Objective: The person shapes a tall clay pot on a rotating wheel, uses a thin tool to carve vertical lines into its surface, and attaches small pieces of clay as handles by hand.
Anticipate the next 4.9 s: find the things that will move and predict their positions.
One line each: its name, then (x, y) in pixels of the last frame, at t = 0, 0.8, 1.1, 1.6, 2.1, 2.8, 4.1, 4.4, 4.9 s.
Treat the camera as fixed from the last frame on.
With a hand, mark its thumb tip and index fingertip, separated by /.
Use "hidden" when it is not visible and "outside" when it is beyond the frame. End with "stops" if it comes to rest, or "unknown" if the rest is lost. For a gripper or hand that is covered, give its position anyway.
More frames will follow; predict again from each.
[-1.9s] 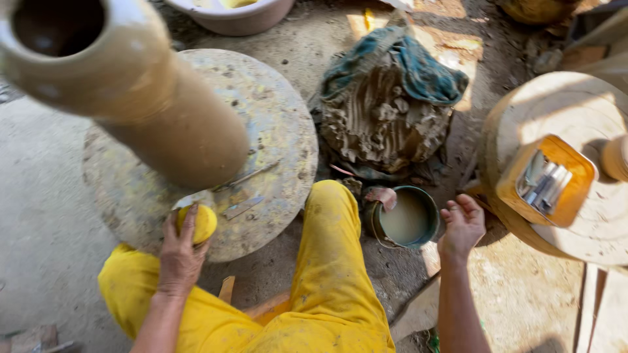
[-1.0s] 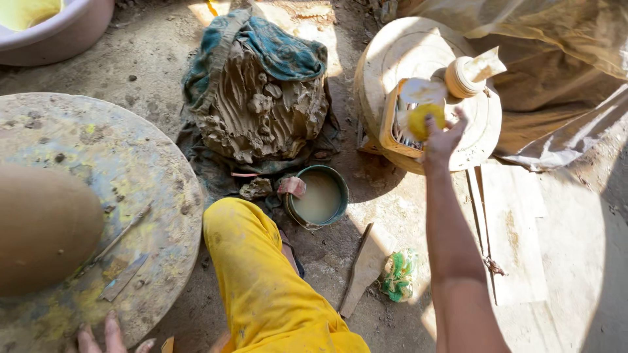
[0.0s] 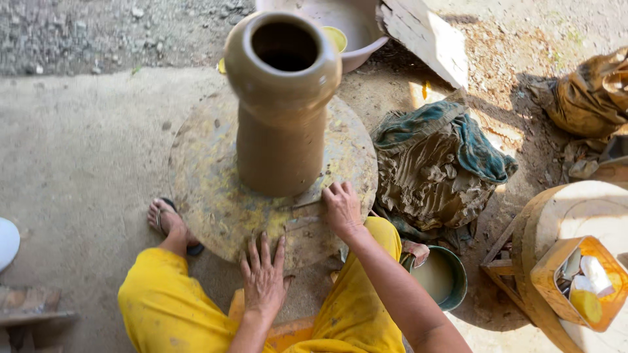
thin carving tool: (316, 201) (380, 213) (378, 172) (362, 167) (344, 157) (316, 224) (321, 217) stops
left hand: (291, 282)/(280, 237) (274, 257)/(234, 233) (280, 262)/(239, 236) (280, 263)/(245, 237) (295, 261)/(257, 235) (290, 269)/(276, 247) (276, 269)/(276, 240) (275, 270)/(282, 242) (277, 272)/(286, 242)
right hand: (330, 201)/(324, 191) (380, 199)/(386, 195) (373, 171)/(378, 156) (361, 154)/(357, 139) (343, 140)/(339, 127) (319, 230)/(313, 210) (322, 228)/(317, 203) stops

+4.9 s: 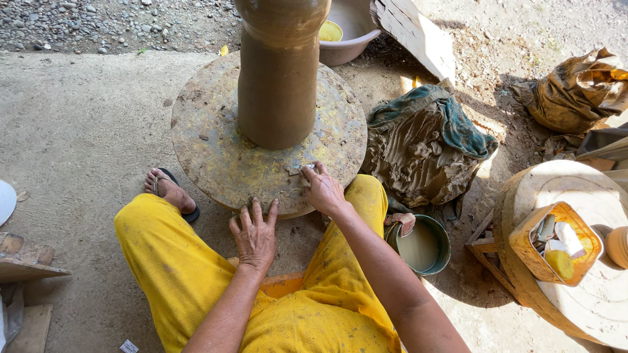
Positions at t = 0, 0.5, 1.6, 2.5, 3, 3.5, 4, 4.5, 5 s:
thin carving tool: (308, 177) (318, 169) (318, 111) (303, 83) (303, 96) (300, 109) (334, 131) (315, 108) (304, 86)
left hand: (265, 229)/(276, 200) (286, 231)/(255, 195) (225, 197)/(196, 192) stops
right hand: (311, 191)/(304, 167) (323, 171)/(317, 162) (321, 121)/(320, 96) (306, 97)/(306, 76) (306, 105)/(305, 87) (304, 120)/(302, 106) (319, 141)/(316, 134) (314, 126)/(320, 97) (312, 109)/(305, 75)

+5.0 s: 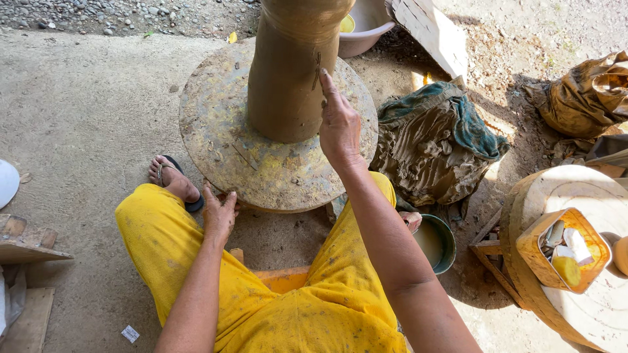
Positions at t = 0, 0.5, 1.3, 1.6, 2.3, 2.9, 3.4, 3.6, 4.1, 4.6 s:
thin carving tool: (322, 79) (323, 80) (318, 85) (316, 96) (322, 92) (323, 75) (322, 87) (319, 91) (317, 99) (315, 104)
right hand: (328, 104)/(324, 68) (328, 96)/(326, 62) (322, 105)/(320, 77) (320, 114)/(317, 89) (324, 109)/(323, 82) (324, 96)/(324, 62) (323, 107)/(321, 76) (322, 110)/(319, 82) (320, 120)/(317, 92) (318, 124)/(315, 100)

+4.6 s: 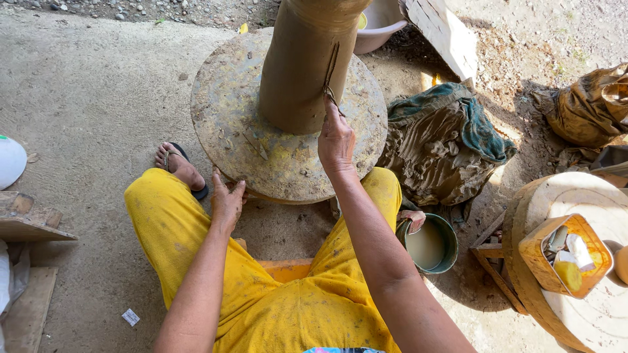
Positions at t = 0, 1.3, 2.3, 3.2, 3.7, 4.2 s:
thin carving tool: (327, 98) (313, 182) (385, 43) outside outside outside
tall clay pot: (309, 58) (309, 58) (310, 46) stops
left hand: (243, 183)/(216, 167) (256, 191)/(231, 186) (233, 176)/(214, 172) (231, 180)/(219, 172) (230, 178)/(212, 173) (239, 183)/(214, 184)
right hand: (329, 118)/(327, 93) (307, 167)/(305, 150) (388, 34)/(388, 19) outside unknown

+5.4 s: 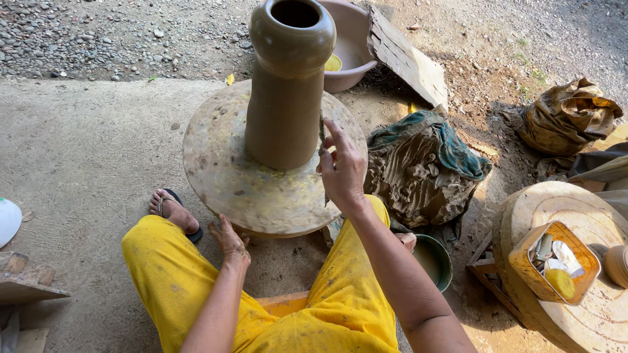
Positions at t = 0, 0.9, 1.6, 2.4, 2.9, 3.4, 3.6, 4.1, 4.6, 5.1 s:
thin carving tool: (323, 155) (315, 153) (301, 121) (298, 109) (297, 110) (296, 116) (297, 116) (297, 124) (296, 133) (296, 138)
left hand: (220, 215)/(209, 223) (240, 208)/(211, 215) (254, 214)/(238, 217) (261, 216)/(243, 222) (261, 216)/(240, 221) stops
right hand: (325, 153)/(327, 119) (316, 159)/(317, 128) (302, 137)/(304, 113) (301, 130)/(301, 105) (301, 129)/(298, 106) (301, 136)/(297, 115) (300, 137)/(297, 115) (301, 145)/(297, 126) (300, 153)/(297, 134) (301, 156)/(298, 140)

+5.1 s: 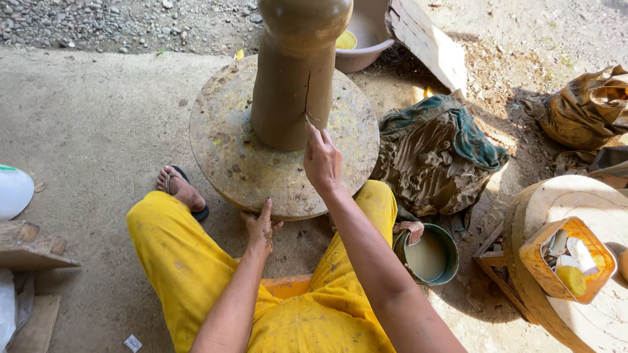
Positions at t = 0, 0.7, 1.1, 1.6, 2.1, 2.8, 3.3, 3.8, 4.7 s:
thin carving tool: (308, 122) (316, 90) (314, 97) (312, 113) (311, 122) (282, 202) (437, 219) hidden hidden
round pottery wheel: (285, 136) (285, 136) (284, 136) (284, 137) (285, 140) (279, 133) (292, 134) (284, 151) (284, 151)
tall clay pot: (296, 67) (296, 67) (296, 67) (296, 67) (296, 67) (296, 67) (336, 93) (302, 68) (302, 68)
left hand: (270, 201)/(245, 205) (269, 200)/(244, 204) (270, 199)/(245, 202) (270, 199)/(244, 203) (271, 200)/(243, 207) (277, 183)/(264, 170) (283, 195)/(271, 179) (266, 198)/(246, 187) (275, 199)/(258, 181)
right hand: (312, 141)/(310, 123) (318, 110)/(317, 88) (318, 117)/(315, 97) (316, 133)/(313, 117) (315, 139)/(312, 122) (292, 210)/(292, 188) (434, 229)/(438, 215) (527, 265)/(526, 258) (427, 267)/(427, 270)

